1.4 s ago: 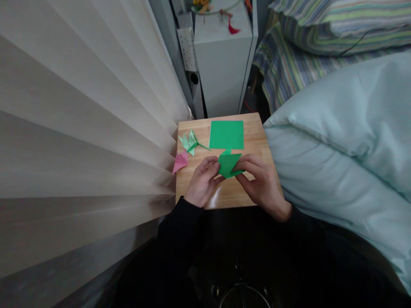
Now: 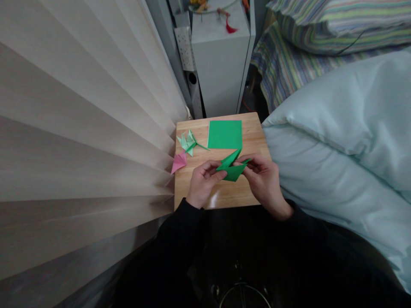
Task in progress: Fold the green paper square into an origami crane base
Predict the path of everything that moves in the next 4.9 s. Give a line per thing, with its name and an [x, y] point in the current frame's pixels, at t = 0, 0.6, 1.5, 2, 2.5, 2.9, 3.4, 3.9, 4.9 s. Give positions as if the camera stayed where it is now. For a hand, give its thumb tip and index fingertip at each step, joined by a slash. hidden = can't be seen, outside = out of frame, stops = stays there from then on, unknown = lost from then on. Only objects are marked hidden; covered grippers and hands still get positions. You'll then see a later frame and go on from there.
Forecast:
partly folded green origami paper: [232, 168] [233, 175] [229, 184] [227, 187] [230, 191] [231, 192] [231, 189] [231, 187] [227, 189]
left hand: [228, 173]/[222, 168] [229, 170]/[229, 173] [232, 174]/[228, 171] [233, 177]/[227, 176] [231, 175]/[227, 175] [232, 177]/[226, 176] [231, 172]/[225, 174] [230, 173]/[225, 173] [234, 181]/[225, 183]
right hand: [234, 164]/[237, 165] [229, 167]/[237, 166] [225, 178]/[235, 169] [226, 177]/[231, 179] stops

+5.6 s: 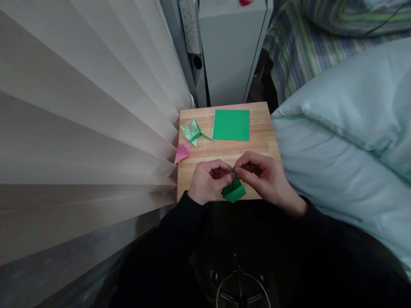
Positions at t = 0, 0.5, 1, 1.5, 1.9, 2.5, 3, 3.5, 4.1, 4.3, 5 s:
partly folded green origami paper: [234, 188] [234, 191] [233, 182] [232, 179] [232, 179] [230, 183] [229, 190] [235, 195] [229, 192] stops
left hand: [244, 178]/[231, 177] [247, 179]/[233, 178] [238, 170]/[227, 171] [235, 166]/[228, 167] [234, 167]/[228, 167] [234, 167]/[227, 166] [234, 166]/[228, 166] [235, 166]/[229, 167] [237, 167]/[229, 171] [239, 170]/[232, 174] [237, 168]/[229, 171]
right hand: [234, 170]/[236, 173] [235, 172]/[237, 174] [232, 169]/[234, 173] [231, 171]/[233, 173] [230, 170]/[233, 173] [231, 171]/[233, 177] [228, 174]/[232, 177] [229, 175]/[234, 180] [227, 178]/[238, 187] [226, 179]/[234, 186] [224, 180]/[235, 185]

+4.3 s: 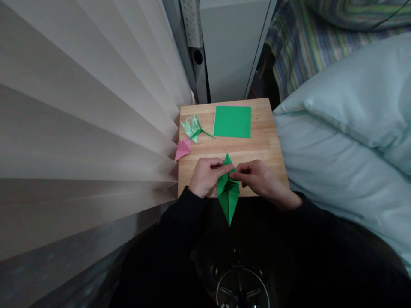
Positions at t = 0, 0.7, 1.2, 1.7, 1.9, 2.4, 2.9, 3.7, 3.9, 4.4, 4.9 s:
partly folded green origami paper: [228, 188] [229, 188] [229, 190] [227, 193] [226, 196] [227, 192] [227, 193] [226, 191] [225, 193] [225, 198] [220, 180]
left hand: [241, 167]/[233, 171] [239, 165]/[231, 168] [243, 170]/[235, 170] [241, 166]/[232, 172] [240, 164]/[229, 168] [242, 169]/[232, 173] [241, 166]/[231, 173] [231, 163]/[228, 165] [237, 169]/[229, 171] [232, 164]/[229, 168] [218, 150]/[212, 157]
right hand: [227, 176]/[235, 183] [225, 177]/[236, 182] [231, 179]/[235, 184] [232, 184]/[232, 187] [230, 186]/[232, 188] [229, 183]/[236, 185] [226, 183]/[236, 185] [227, 182]/[236, 186] [228, 173]/[229, 178] [227, 176]/[229, 183] [226, 176]/[226, 169]

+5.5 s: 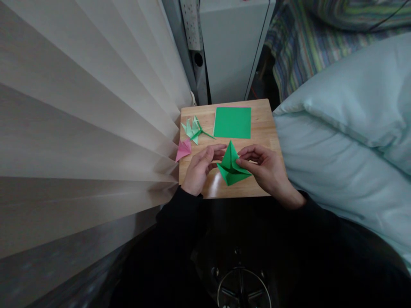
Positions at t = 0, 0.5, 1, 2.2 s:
partly folded green origami paper: [231, 168] [230, 158] [235, 164] [245, 167]
left hand: [216, 147]/[224, 149] [229, 159]/[223, 159] [239, 167]/[229, 162] [235, 162]/[230, 156]

